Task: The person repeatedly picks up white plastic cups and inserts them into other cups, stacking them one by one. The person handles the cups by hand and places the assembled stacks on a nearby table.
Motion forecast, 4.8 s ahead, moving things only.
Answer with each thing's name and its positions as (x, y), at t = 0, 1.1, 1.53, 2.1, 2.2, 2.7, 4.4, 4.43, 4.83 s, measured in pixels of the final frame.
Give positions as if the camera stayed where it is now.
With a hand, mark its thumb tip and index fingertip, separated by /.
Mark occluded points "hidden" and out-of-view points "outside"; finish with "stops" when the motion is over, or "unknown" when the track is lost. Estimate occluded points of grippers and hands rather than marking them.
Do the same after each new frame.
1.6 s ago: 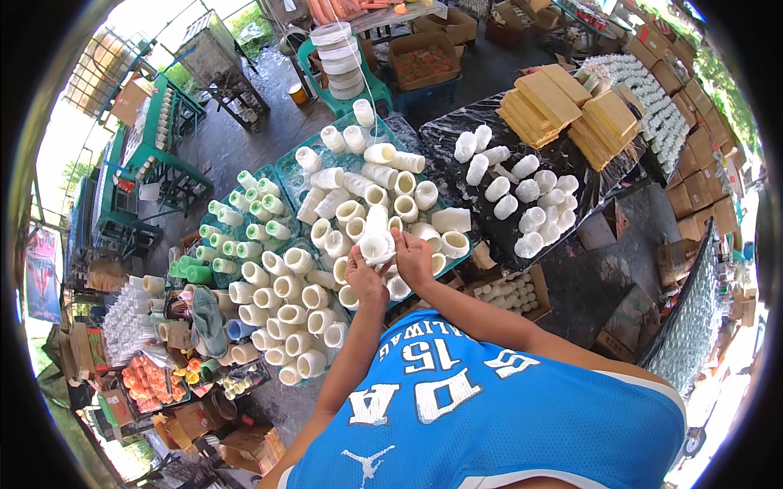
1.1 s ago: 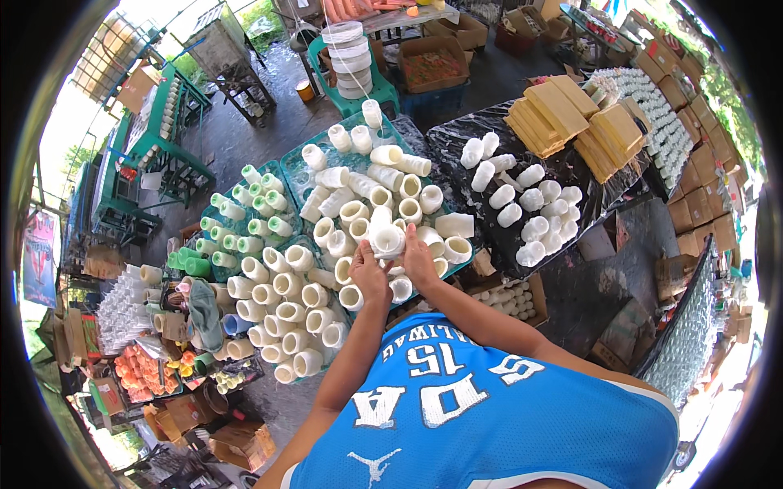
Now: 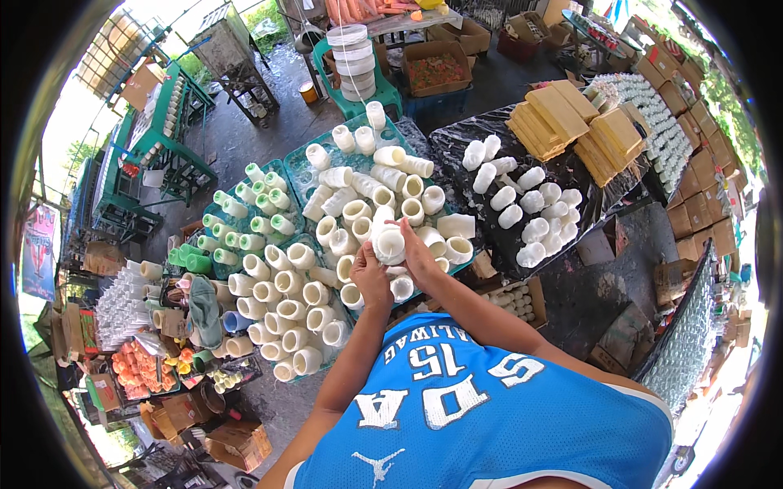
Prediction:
white flexible cup-shaped mold: (389, 244) (392, 252) (399, 250) (397, 246) (395, 250) (405, 267) (401, 252) (395, 251) (395, 244)
left hand: (364, 243)/(376, 239) (360, 230)/(380, 228) (371, 230)/(393, 222) (364, 234)/(384, 223) (366, 234)/(386, 223) (361, 231)/(387, 239) (379, 230)/(400, 224) (373, 232)/(397, 224) (356, 233)/(387, 218)
right hand: (405, 219)/(384, 226) (404, 213)/(384, 226) (414, 207)/(394, 221) (397, 229)/(392, 216) (395, 231)/(394, 219) (415, 215)/(398, 234) (424, 201)/(405, 203) (424, 201)/(407, 199) (400, 219)/(394, 215)

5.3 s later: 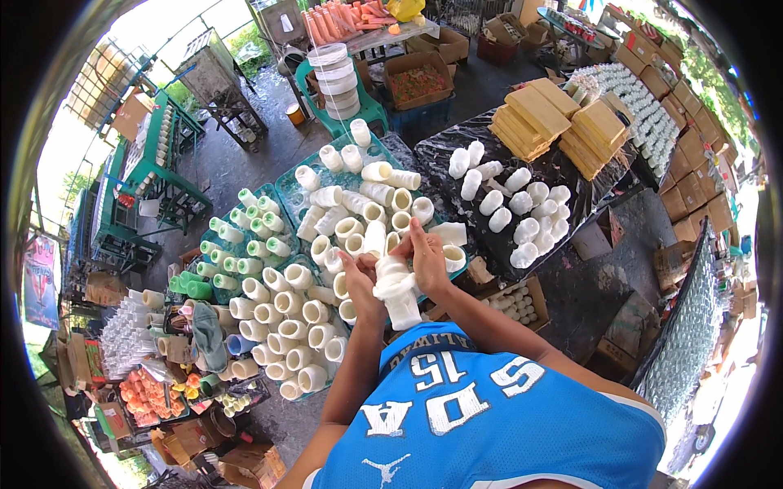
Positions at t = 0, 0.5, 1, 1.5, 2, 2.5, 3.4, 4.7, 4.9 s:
white flexible cup-shaped mold: (395, 289) (388, 259) (396, 293) (381, 279) (401, 283) (410, 276) (391, 259) (409, 284) (411, 290)
left hand: (336, 253)/(373, 261) (358, 253)/(376, 232) (334, 258)/(370, 272) (353, 268)/(377, 250) (346, 251)/(379, 257) (386, 251)/(396, 245) (373, 256)/(378, 234) (353, 243)/(394, 257) (404, 258)/(409, 261)
right hand: (415, 221)/(396, 252) (385, 245)/(385, 228) (395, 226)/(394, 265) (378, 254)/(378, 246) (412, 217)/(406, 251) (427, 203)/(417, 240) (402, 235)/(386, 228) (424, 234)/(416, 254) (431, 242)/(415, 257)

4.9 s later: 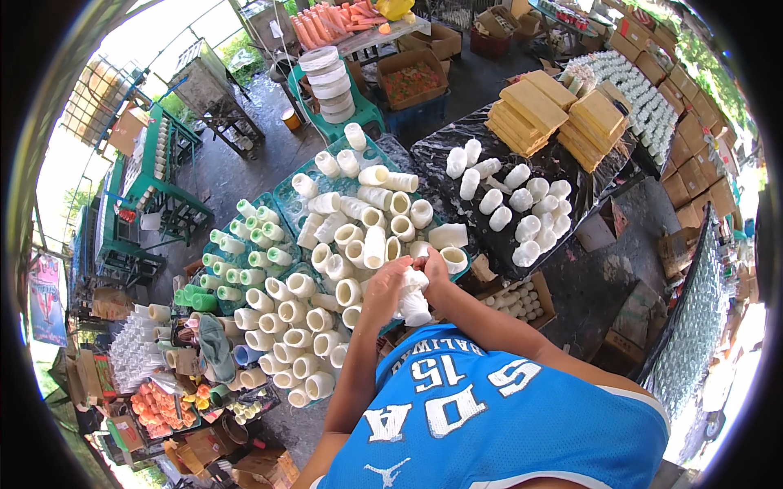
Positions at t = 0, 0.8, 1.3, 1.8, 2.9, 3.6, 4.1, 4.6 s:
white flexible cup-shaped mold: (412, 295) (396, 268) (404, 298) (391, 280) (367, 266) (378, 279) (378, 302) (381, 291)
white molded candle: hidden hidden hidden hidden hidden (515, 184) (487, 143) (491, 144)
left hand: (402, 265)/(408, 266) (366, 259)/(380, 240) (350, 259)/(377, 280) (355, 253)/(374, 253) (331, 244)/(352, 251) (353, 260)/(372, 257) (347, 295)/(367, 284) (360, 291)/(369, 270)
right hand: (431, 244)/(415, 260) (412, 234)/(393, 239) (402, 224)/(397, 270) (390, 243)/(384, 251) (362, 277)/(366, 280) (505, 184)/(516, 177) (481, 145)/(491, 133) (490, 138)/(497, 141)

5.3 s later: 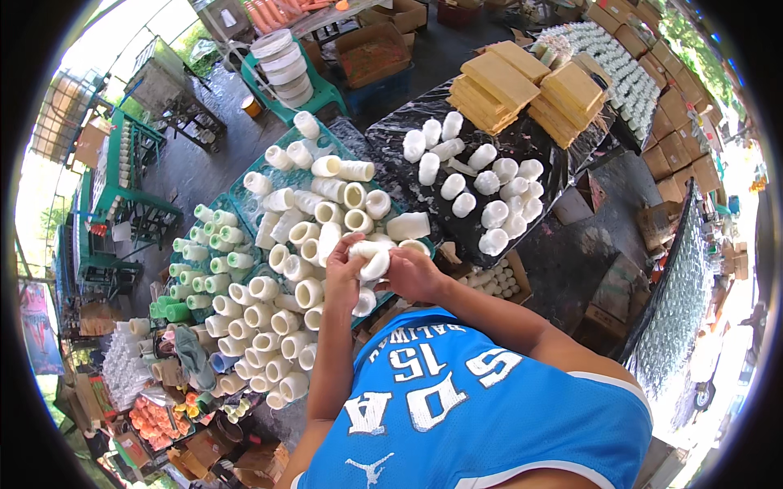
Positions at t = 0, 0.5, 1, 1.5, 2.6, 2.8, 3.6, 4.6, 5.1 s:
white flexible cup-shaped mold: (371, 259) (337, 260) (329, 262) (325, 279) (311, 223) (301, 178) stops
white flexible cup-shaped mold: (300, 155) (300, 155) (300, 155) (300, 155) (300, 155) (300, 155) (301, 154) (326, 268) (312, 277)
left hand: (363, 257)/(360, 236) (324, 266)/(316, 254) (335, 282)/(323, 272) (322, 288)/(317, 299) (322, 284)/(311, 275) (318, 301)/(314, 295) (308, 329)/(305, 324) (310, 272)/(319, 247) (292, 278)/(310, 252)
right hand: (392, 249)/(369, 254) (334, 273)/(339, 265) (328, 265)/(332, 247) (338, 291)/(327, 279) (321, 212)/(311, 205) (306, 176)/(297, 172) (304, 167)/(298, 150) (329, 261)/(321, 241) (321, 261)/(306, 253)

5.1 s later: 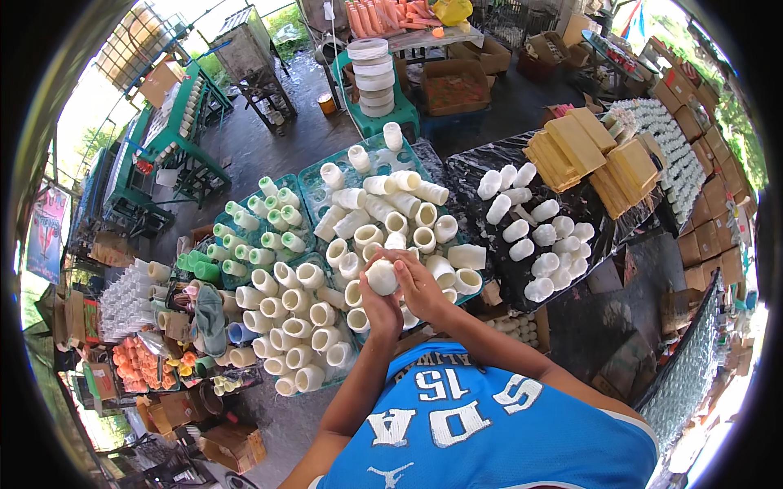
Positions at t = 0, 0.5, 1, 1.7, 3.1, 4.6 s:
white flexible cup-shaped mold: (382, 276) (386, 273) (382, 283) (375, 291) (409, 278) (380, 276)
left hand: (357, 273)/(379, 254) (369, 269)/(376, 249) (363, 274)/(379, 257) (355, 271)/(367, 265) (420, 291)/(402, 258) (348, 259)/(367, 250)
right hand: (397, 263)/(381, 252) (390, 265)/(383, 248) (392, 274)/(381, 265) (384, 280)/(375, 267) (416, 255)/(402, 258) (403, 267)/(397, 248)

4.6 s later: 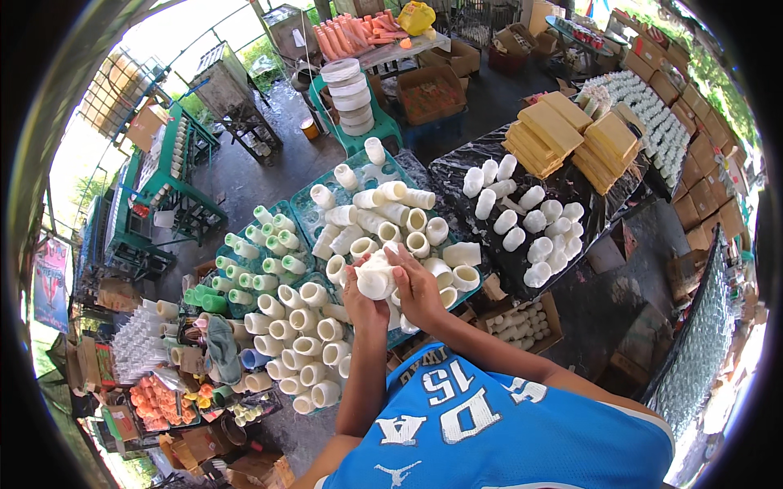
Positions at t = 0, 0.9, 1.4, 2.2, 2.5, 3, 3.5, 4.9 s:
white flexible cup-shaped mold: (376, 279) (377, 277) (386, 265) (386, 279) (378, 274) (393, 285) (388, 279) (399, 279)
left hand: (345, 268)/(362, 258) (357, 279)/(369, 262) (370, 272)/(364, 253) (349, 278)/(368, 260) (355, 268)/(370, 251) (384, 266)/(394, 255) (354, 258)/(369, 253) (367, 272)/(381, 262)
right hand: (397, 267)/(389, 251) (395, 264)/(388, 256) (395, 261)/(393, 242) (409, 258)/(392, 252) (404, 254)/(394, 247) (409, 252)/(400, 259) (400, 262)/(387, 249) (410, 251)/(393, 255)

